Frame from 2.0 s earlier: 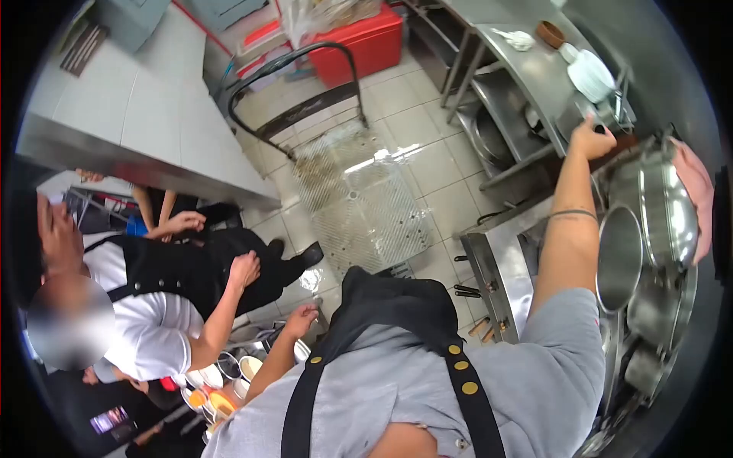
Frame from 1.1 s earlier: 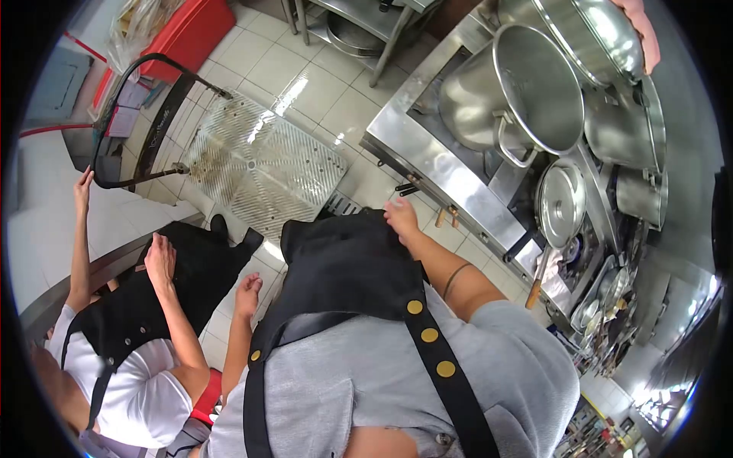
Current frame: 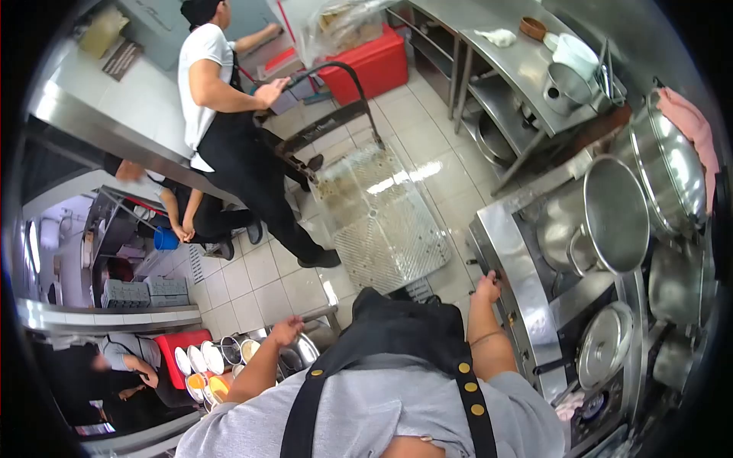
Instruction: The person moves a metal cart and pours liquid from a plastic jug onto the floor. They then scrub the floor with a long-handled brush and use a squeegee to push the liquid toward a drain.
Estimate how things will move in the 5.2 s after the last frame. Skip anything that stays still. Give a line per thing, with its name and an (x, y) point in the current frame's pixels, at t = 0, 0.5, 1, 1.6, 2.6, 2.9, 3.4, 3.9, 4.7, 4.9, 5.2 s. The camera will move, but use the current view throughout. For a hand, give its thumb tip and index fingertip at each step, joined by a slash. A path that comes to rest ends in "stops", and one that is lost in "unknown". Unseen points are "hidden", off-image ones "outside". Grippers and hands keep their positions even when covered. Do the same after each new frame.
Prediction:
metal platform cart with black handle: (369, 208) (369, 208) (369, 208) (369, 208) (369, 208) (369, 208) (369, 208) (354, 86) (299, 94) (292, 97) (289, 90)
left hand: (303, 328)/(302, 323) (306, 313)/(306, 308) (315, 317)/(316, 314) (322, 319)/(323, 315) (326, 315)/(326, 312) (314, 286)/(315, 283) (313, 155)/(311, 150) (335, 56)/(328, 59) (335, 71)/(333, 74) (334, 72)/(332, 75) (316, 84)/(297, 83)
right hand: (492, 271)/(489, 277) (490, 272)/(489, 279) (493, 273)/(491, 280) (493, 269)/(491, 281) (421, 254)/(433, 247) (429, 183)/(438, 171) (421, 74)/(426, 66) (429, 21)/(429, 18) (355, 8)/(352, 7) (343, 17)/(339, 17) (330, 28)/(325, 30)

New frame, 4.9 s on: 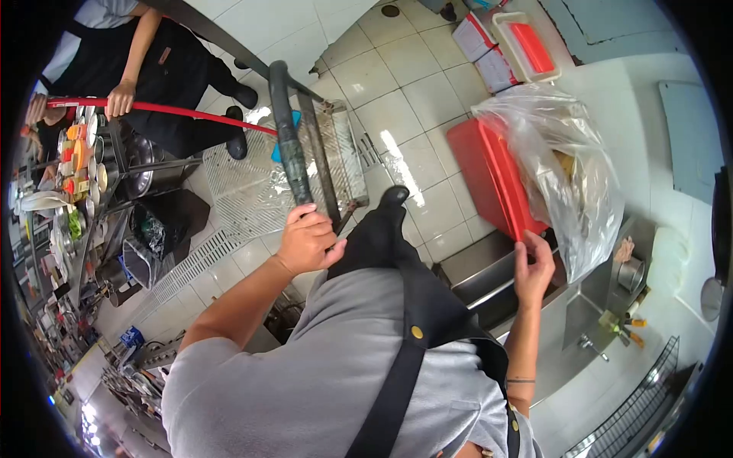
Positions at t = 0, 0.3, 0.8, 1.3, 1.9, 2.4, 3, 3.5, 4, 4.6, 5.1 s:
metal platform cart with black handle: (292, 160) (307, 149) (330, 165) (342, 158) (343, 154) (360, 172) (338, 187) (390, 185) (403, 178) (399, 176) (347, 167)
left hand: (340, 242)/(330, 243) (314, 211)/(310, 173) (300, 195)/(266, 184) (299, 195)/(266, 185) (290, 200)/(260, 189) (289, 201)/(259, 192) (280, 204)/(251, 189) (356, 271)/(319, 252) (374, 282)/(340, 268) (359, 225)/(312, 226) (290, 223)/(269, 217)
right hand: (522, 245)/(527, 234) (506, 206)/(506, 193) (530, 153)/(525, 139) (532, 171)/(525, 160) (542, 179)/(537, 167) (544, 202)/(543, 187) (594, 229)/(598, 219) (606, 229)/(608, 219) (610, 229)/(612, 220) (611, 233)/(612, 224) (606, 236)/(607, 226)

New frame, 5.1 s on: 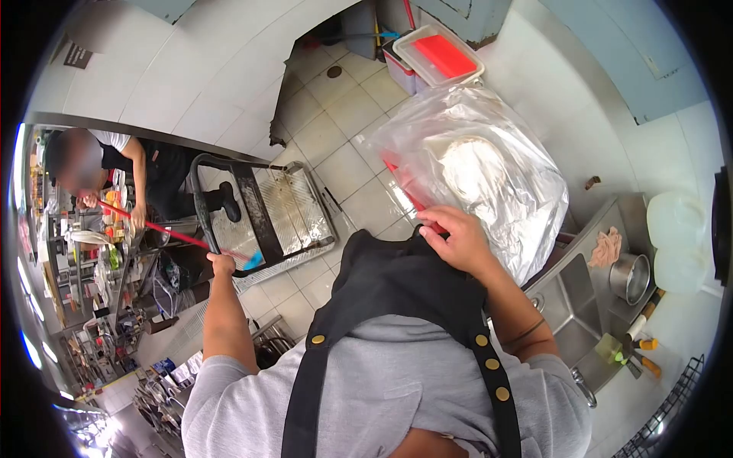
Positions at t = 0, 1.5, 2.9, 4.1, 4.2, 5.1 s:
metal platform cart with black handle: (266, 218) (239, 239) (208, 295) (229, 306) stops
left hand: (224, 258)/(213, 253) (212, 262)/(204, 260) (279, 383)/(272, 384) (306, 397)/(304, 397) stops
right hand: (426, 231)/(423, 217) (376, 236)/(369, 225) (194, 266)/(193, 246) (197, 256)/(196, 236) stops

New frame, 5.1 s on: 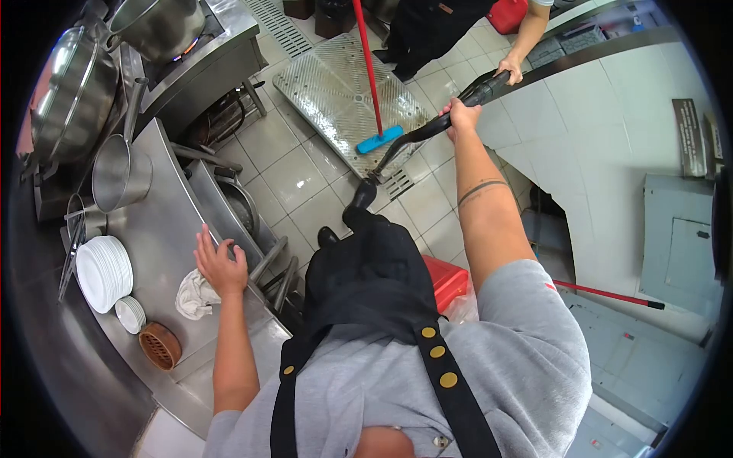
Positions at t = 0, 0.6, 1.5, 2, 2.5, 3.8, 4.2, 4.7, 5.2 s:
metal platform cart with black handle: (353, 109) (355, 108) (357, 111) (355, 111) (363, 112) (361, 118) (364, 111) (363, 112) (370, 108)
steel bowl with cloth inside: outside outside outside outside outside outside (286, 404) (322, 142) (346, 102)
left hand: (234, 249)/(230, 244) (233, 249)/(231, 246) (233, 249)/(229, 245) (235, 250)/(231, 246) (238, 303)/(228, 299) outside (332, 413)/(326, 424) (332, 181)/(308, 175) (339, 129)/(325, 113)
right hand: (450, 99)/(467, 100) (451, 101)/(469, 101) (456, 106)/(471, 105) (459, 104)/(458, 105) (469, 109)/(471, 107) (430, 151)/(446, 115) (445, 126)/(453, 123) (449, 131)/(455, 130) (352, 147)/(343, 98)

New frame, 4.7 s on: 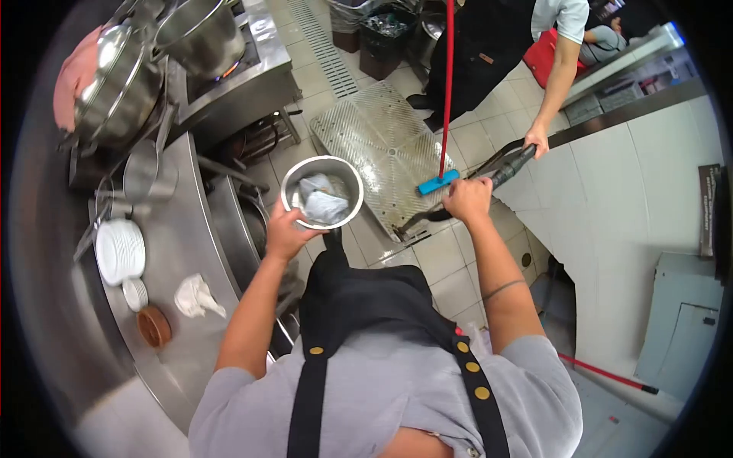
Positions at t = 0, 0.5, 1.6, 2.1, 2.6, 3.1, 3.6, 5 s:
steel bowl with cloth inside: (322, 192) (360, 123) (435, 63) (447, 55) (440, 50) (354, 65) (153, 290) outside
left hand: (323, 231)/(303, 222) (342, 182)/(331, 164) (370, 84)/(379, 73) (389, 65)/(395, 57) (382, 58)/(387, 47) (312, 134)/(298, 126) (221, 289)/(206, 297) outside
right hand: (451, 197)/(458, 195) (350, 201)/(350, 152) (354, 103)/(355, 87) (368, 78)/(367, 73) (369, 72)/(364, 68) (441, 132)/(442, 114) (473, 183)/(481, 185) (474, 237)/(475, 211)

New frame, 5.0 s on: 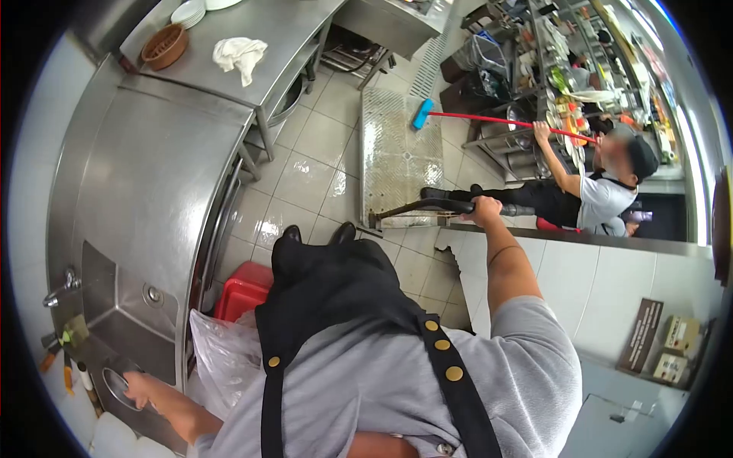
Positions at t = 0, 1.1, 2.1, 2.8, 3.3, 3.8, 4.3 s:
left hand: (125, 375)/(127, 392) (231, 167)/(229, 136) (222, 170)/(233, 131) unknown
right hand: (460, 221)/(472, 206) (471, 213)/(472, 206) (471, 216)/(474, 208) (473, 208)/(475, 202) stops

